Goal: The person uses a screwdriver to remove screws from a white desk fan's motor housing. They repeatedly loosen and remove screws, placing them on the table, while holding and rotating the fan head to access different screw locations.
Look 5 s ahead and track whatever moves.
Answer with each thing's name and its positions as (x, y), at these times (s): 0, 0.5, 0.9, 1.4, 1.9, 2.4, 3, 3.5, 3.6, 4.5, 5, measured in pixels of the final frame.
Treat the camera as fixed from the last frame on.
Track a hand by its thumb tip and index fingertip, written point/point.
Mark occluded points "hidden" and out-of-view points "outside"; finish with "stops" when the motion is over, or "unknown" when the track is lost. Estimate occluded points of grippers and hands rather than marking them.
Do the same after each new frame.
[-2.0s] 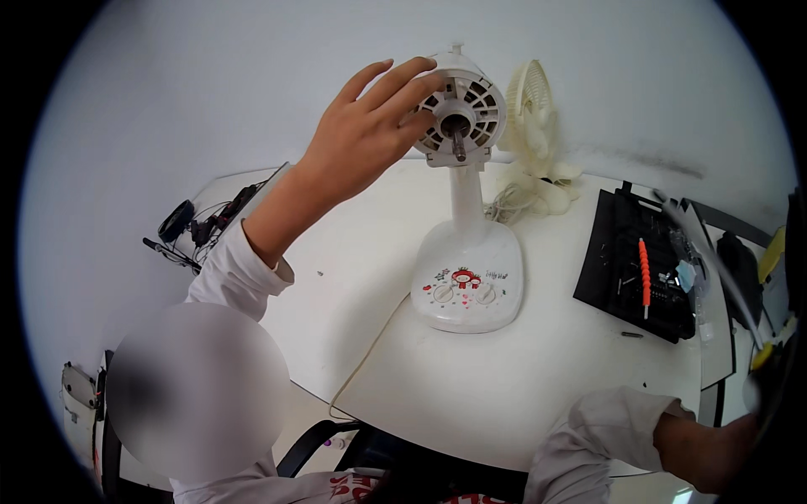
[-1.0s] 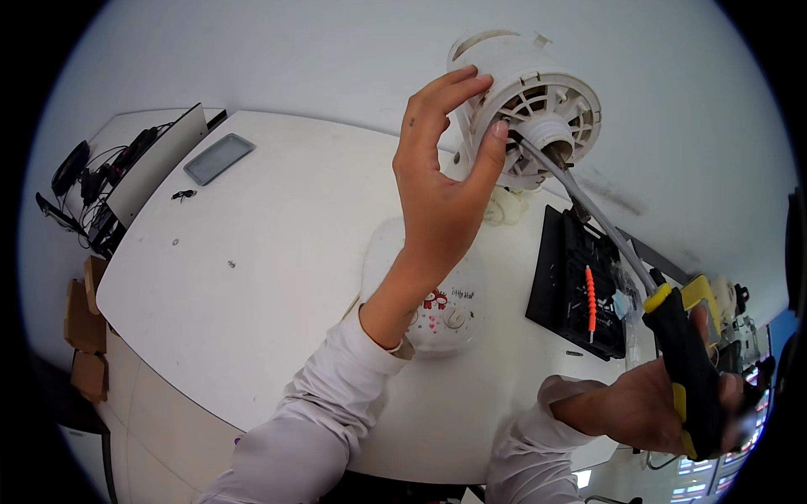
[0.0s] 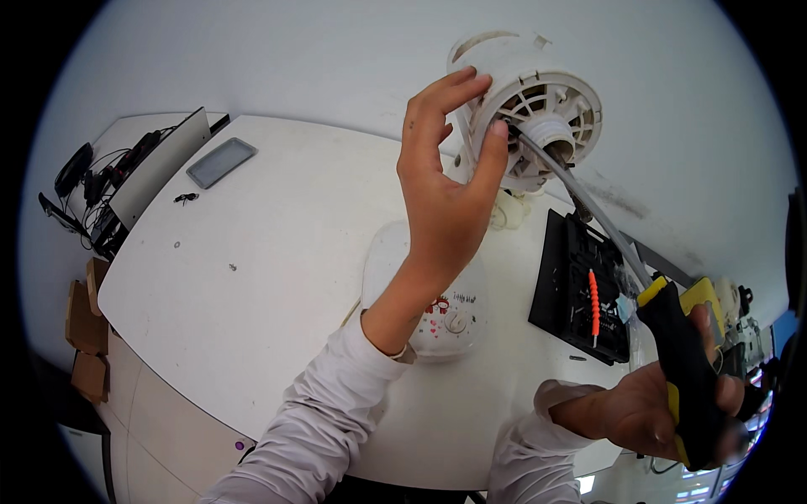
black and yellow screwdriver: (657, 300) (655, 300) (656, 300) (657, 294) (660, 302) (621, 319) (623, 312) (635, 302) (650, 293) (654, 295) (658, 291)
right hand: (661, 426)/(727, 407) (657, 429)/(724, 420) (658, 425)/(726, 421) (659, 423)/(726, 414) (658, 432)/(731, 410) (594, 488)/outside (579, 480)/outside (644, 486)/(714, 402) (652, 490)/(719, 406) (664, 437)/(723, 444) (675, 412)/(737, 416)

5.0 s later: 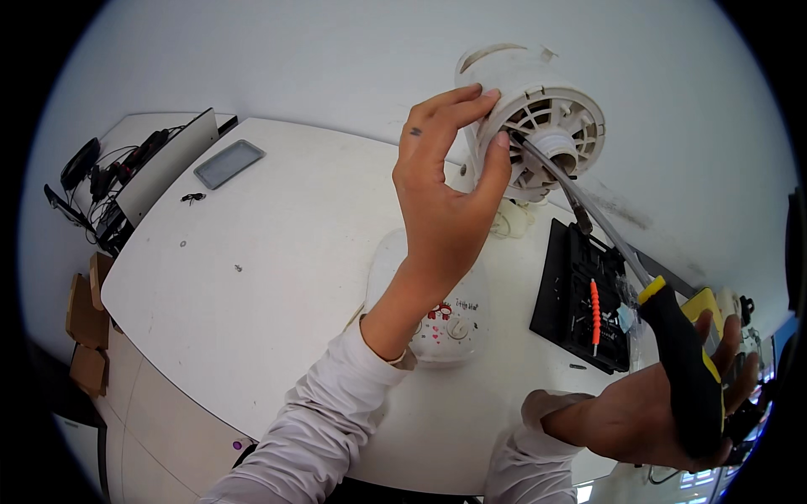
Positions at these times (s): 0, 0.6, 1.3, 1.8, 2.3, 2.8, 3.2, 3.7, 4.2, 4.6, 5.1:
black and yellow screwdriver: (657, 300) (654, 305) (642, 313) (640, 315) (609, 330) (607, 350) (592, 324) (594, 350) (597, 356) (385, 151) (434, 158)
white desk fan without blades: (502, 194) (501, 193) (501, 192) (500, 193) (504, 193) (519, 169) (519, 169) (519, 169) (519, 169) (458, 185) (488, 194)
right hand: (672, 419)/(734, 423) (652, 437)/(728, 413) (644, 475)/(709, 401) (643, 443)/(691, 477) (567, 461)/outside (558, 472)/outside outside outside (649, 355)/(686, 333) (552, 174)/(560, 155) (596, 193)/(588, 167)

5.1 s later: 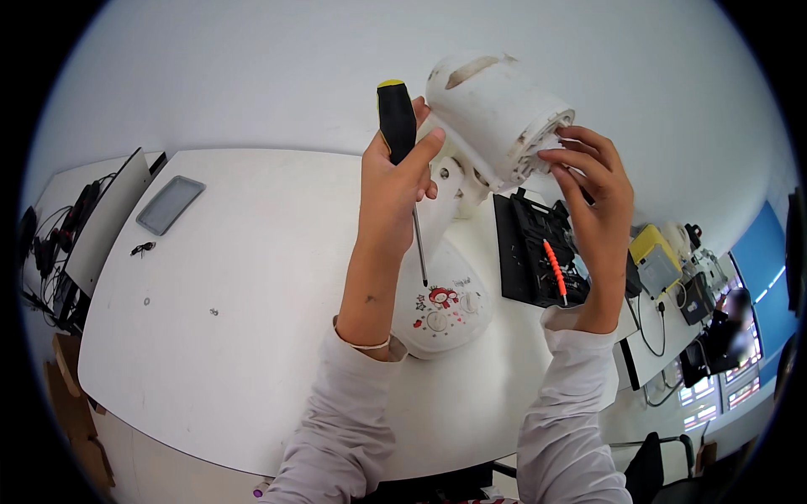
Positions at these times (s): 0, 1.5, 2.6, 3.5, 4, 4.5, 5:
black and yellow screwdriver: (403, 161) (419, 175) (282, 141) (144, 473) (150, 476) (154, 495) (154, 489)
small metal screw: hidden (529, 154) hidden (219, 315) stops
left hand: (439, 130)/(421, 114) (450, 157)/(446, 160) (294, 104)/(311, 102) unknown
right hand: (554, 170)/(546, 152) (525, 157)/(530, 156) (419, 286)/(422, 280) (231, 317)/(233, 310) (238, 310)/(236, 307) stops

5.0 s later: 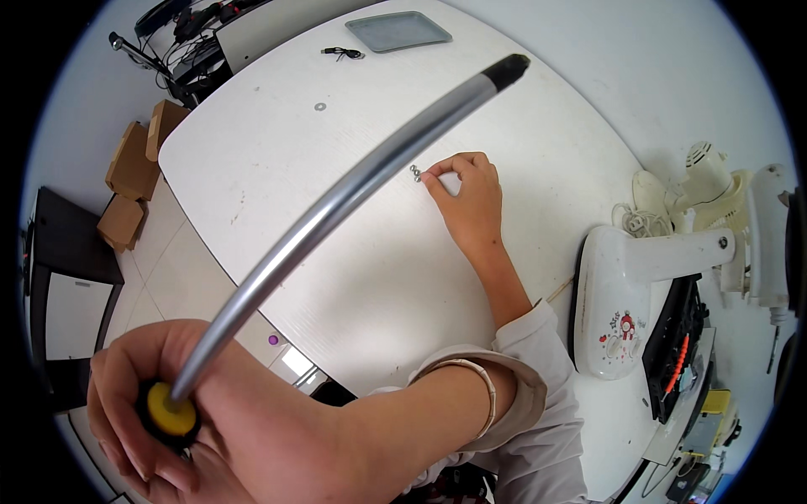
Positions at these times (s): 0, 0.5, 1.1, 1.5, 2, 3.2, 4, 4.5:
black and yellow screwdriver: (187, 382) (209, 293) (725, 407) (725, 438) (747, 399) (753, 392) (731, 401) (734, 402)
right hand: (429, 177)/(434, 179) (548, 209)/(563, 183) (702, 445)/(753, 411) unknown

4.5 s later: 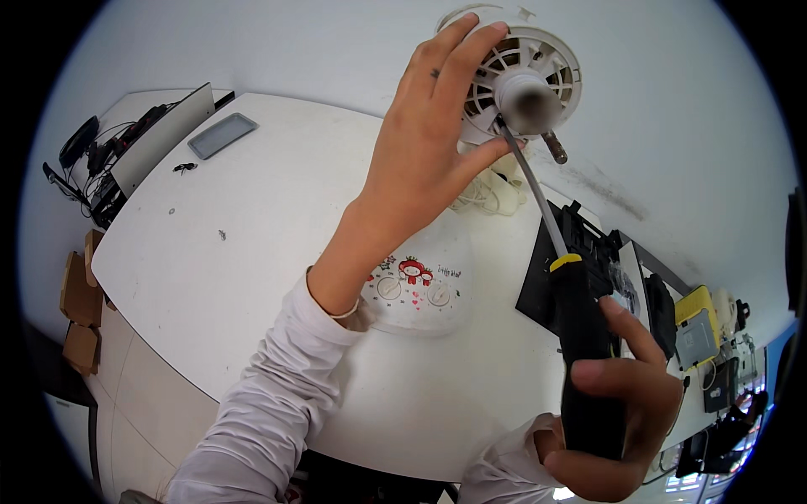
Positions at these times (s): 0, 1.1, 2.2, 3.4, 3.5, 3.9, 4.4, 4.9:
black and yellow screwdriver: (569, 271) (565, 269) (577, 260) (610, 247) (613, 243) (623, 241) (624, 242) (596, 258)
left hand: (503, 142)/(505, 33) (500, 134)/(500, 20) (499, 136)/(503, 31) (498, 134)/(504, 35) (496, 133)/(501, 35) (499, 133)/(500, 27) (496, 133)/(502, 31) (486, 132)/(495, 34)
right hand: (524, 447)/(552, 440) (516, 389)/(631, 367) (565, 397)/(590, 430) (628, 386)/(720, 359) (628, 388)/(723, 357) (648, 380)/(743, 360) (669, 398)/(760, 367) (631, 432)/(703, 342)

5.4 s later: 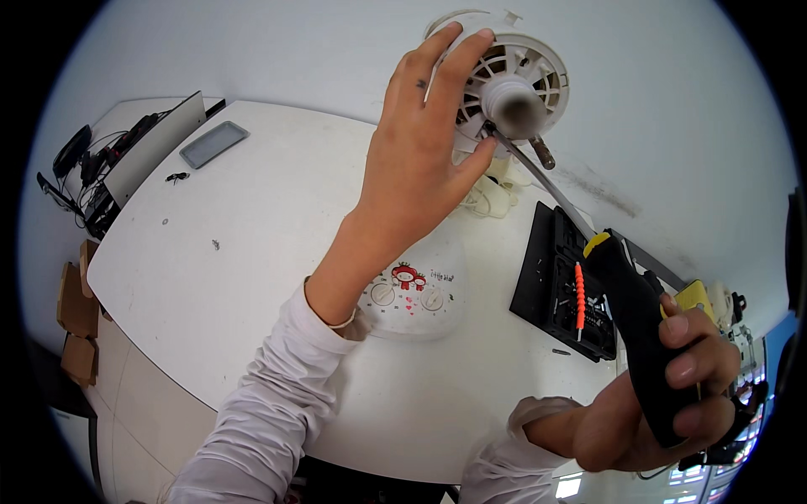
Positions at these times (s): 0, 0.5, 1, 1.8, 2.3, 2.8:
black and yellow screwdriver: (603, 251) (602, 245) (614, 249) (593, 260) (601, 259) (611, 266)
right hand: (612, 418)/(668, 419) (591, 417)/(702, 392) (650, 429)/(715, 371) (591, 414)/(718, 397) (605, 415)/(690, 395) (611, 423)/(695, 401)

